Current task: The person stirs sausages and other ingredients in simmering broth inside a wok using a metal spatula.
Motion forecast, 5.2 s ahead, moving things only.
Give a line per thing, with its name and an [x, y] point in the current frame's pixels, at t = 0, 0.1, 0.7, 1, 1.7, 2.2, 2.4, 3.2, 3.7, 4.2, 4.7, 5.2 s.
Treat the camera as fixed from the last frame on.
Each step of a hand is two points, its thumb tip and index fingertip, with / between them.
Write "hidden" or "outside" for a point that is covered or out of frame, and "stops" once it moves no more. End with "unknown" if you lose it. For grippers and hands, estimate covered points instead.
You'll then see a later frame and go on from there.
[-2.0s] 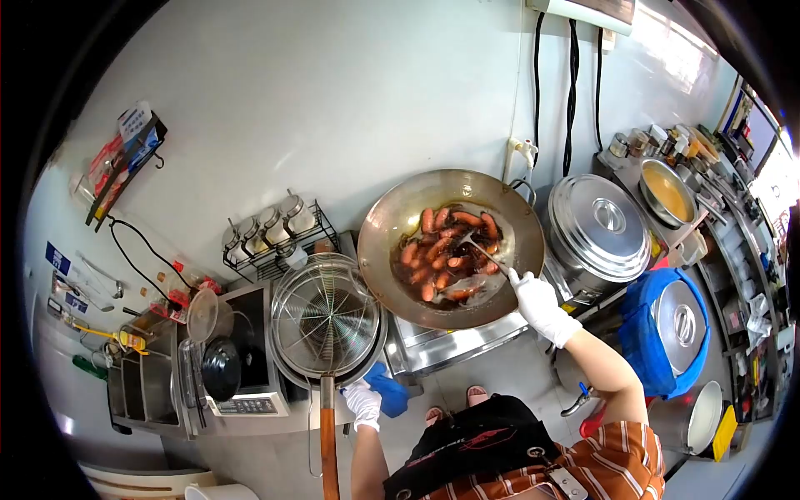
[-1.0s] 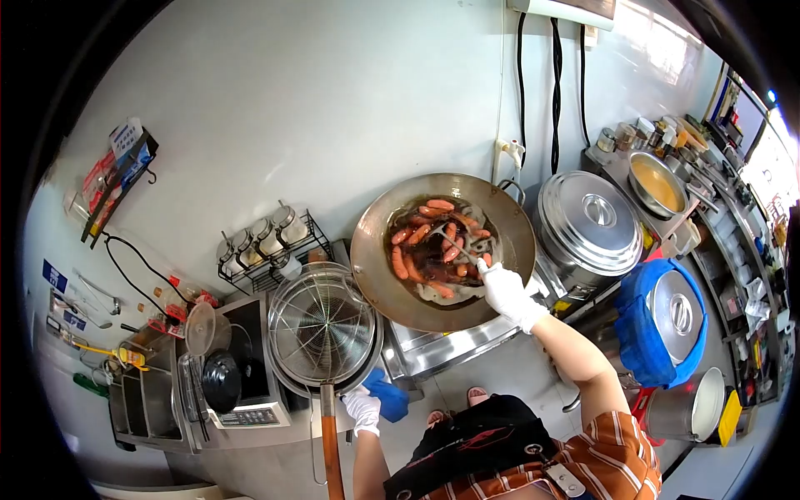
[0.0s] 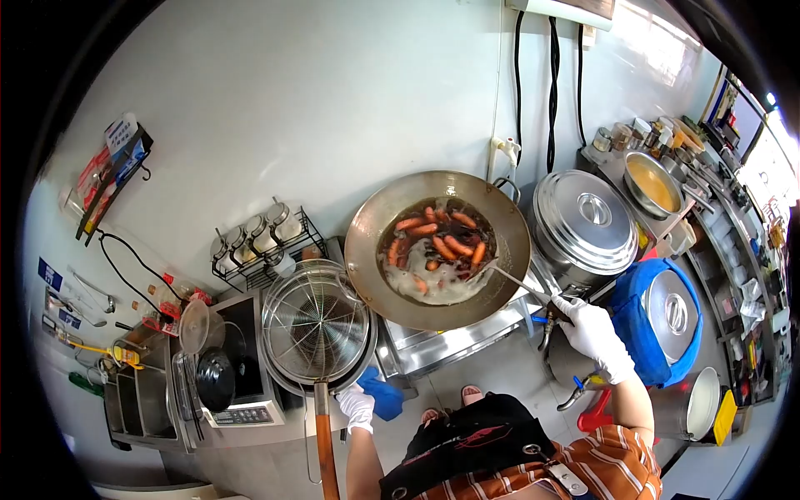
long-handled metal spatula: [515, 280] [514, 284] [507, 290] [504, 290] [502, 289] [455, 283] [447, 266] [486, 281] [442, 256] [483, 263] [501, 269] [512, 290]
right hand: [567, 326]/[558, 297] [567, 328]/[558, 300] [558, 328]/[547, 307] [556, 328]/[544, 307] [555, 328]/[543, 307] [499, 321]/[489, 295] [482, 295]/[473, 277] [526, 315]/[515, 297] [478, 286]/[469, 268] [514, 293]/[507, 277] [545, 307]/[529, 276] [568, 328]/[554, 304]

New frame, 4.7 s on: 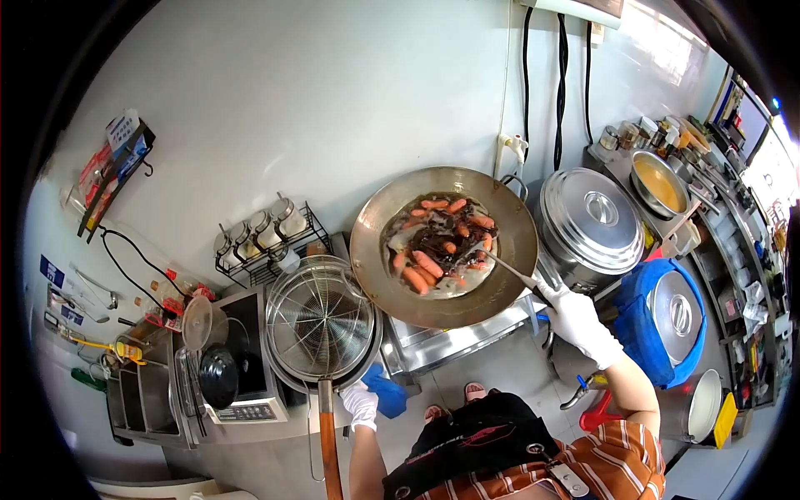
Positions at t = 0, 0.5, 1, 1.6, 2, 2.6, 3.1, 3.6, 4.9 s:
long-handled metal spatula: [509, 267] [520, 289] [515, 293] [468, 282] [458, 250] [489, 277] [447, 261] [480, 247] [448, 265]
right hand: [552, 307]/[538, 275] [575, 329]/[561, 304] [567, 333]/[551, 308] [511, 313]/[500, 293] [493, 281]/[485, 263] [532, 306]/[518, 288] [487, 292]/[476, 272] [520, 280]/[509, 258] [488, 298]/[477, 278]

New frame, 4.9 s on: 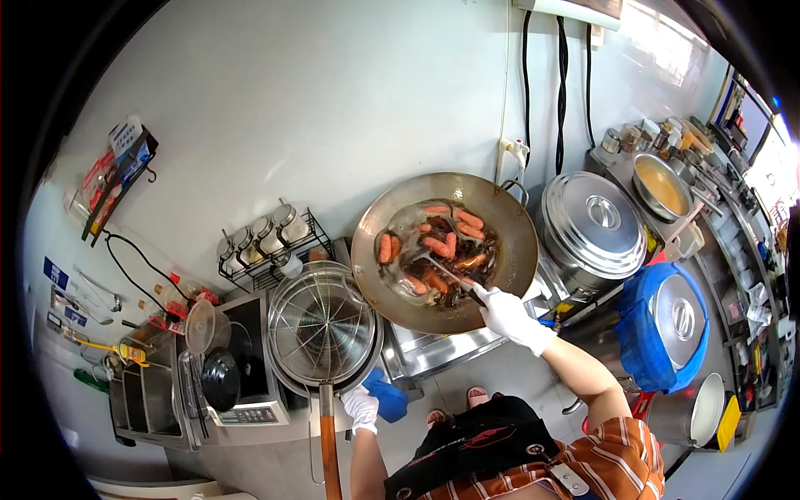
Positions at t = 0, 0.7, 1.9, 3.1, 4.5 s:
long-handled metal spatula: [448, 271] [487, 262] [524, 293] [465, 252] [478, 253]
right hand: [488, 305]/[477, 284] [523, 294]/[512, 274] [582, 335]/[568, 308] [504, 284]/[490, 263] [521, 287]/[506, 265]

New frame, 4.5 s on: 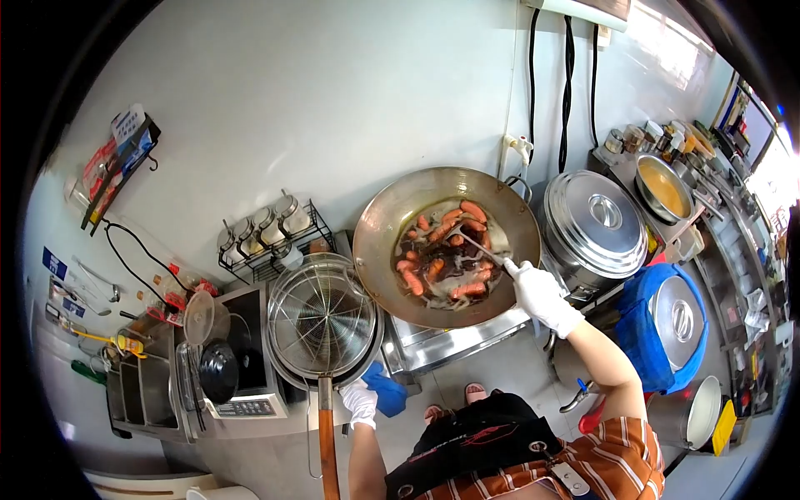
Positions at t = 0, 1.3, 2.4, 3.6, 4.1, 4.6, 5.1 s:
long-handled metal spatula: [481, 247] [458, 254] [467, 281] [532, 281] [489, 290] [464, 251] [497, 265]
right hand: [524, 283]/[509, 260] [495, 287]/[485, 267] [510, 316]/[494, 291] [582, 325]/[571, 299] [528, 323]/[518, 298] [499, 283]/[491, 264] [531, 296]/[520, 275]

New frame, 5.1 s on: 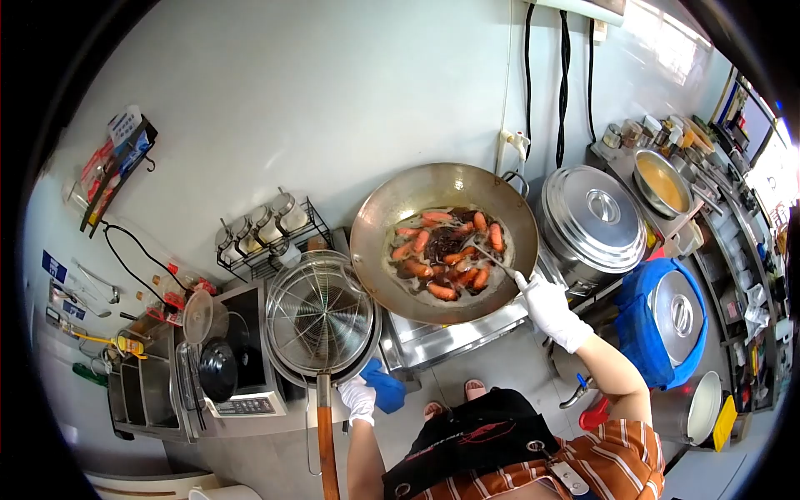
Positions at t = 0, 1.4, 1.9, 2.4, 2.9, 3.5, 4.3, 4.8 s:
long-handled metal spatula: [494, 260] [458, 269] [469, 240] [498, 273] [519, 268] [524, 285] [513, 287] [513, 291]
right hand: [528, 291]/[517, 270] [496, 300]/[486, 281] [505, 272]/[495, 255] [540, 302]/[521, 282] [571, 313]/[559, 284] [577, 326]/[566, 301] [565, 329]/[553, 302] [560, 327]/[546, 305]

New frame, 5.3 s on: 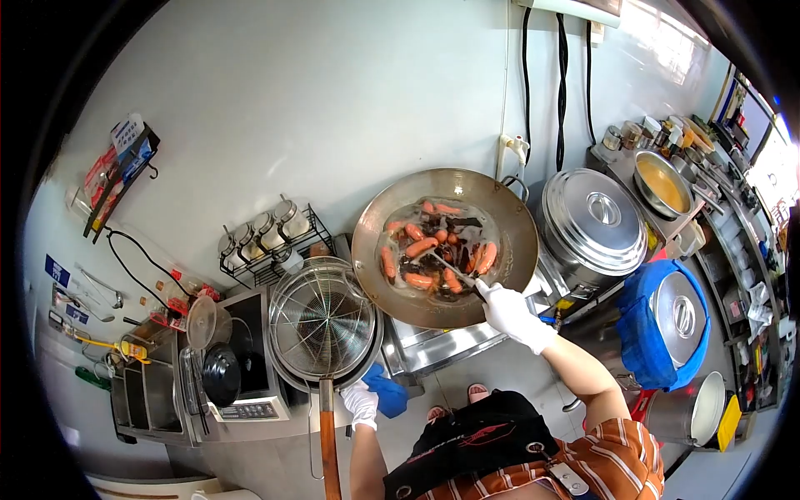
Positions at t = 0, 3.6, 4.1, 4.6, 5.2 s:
long-handled metal spatula: [454, 269] [482, 279] stops

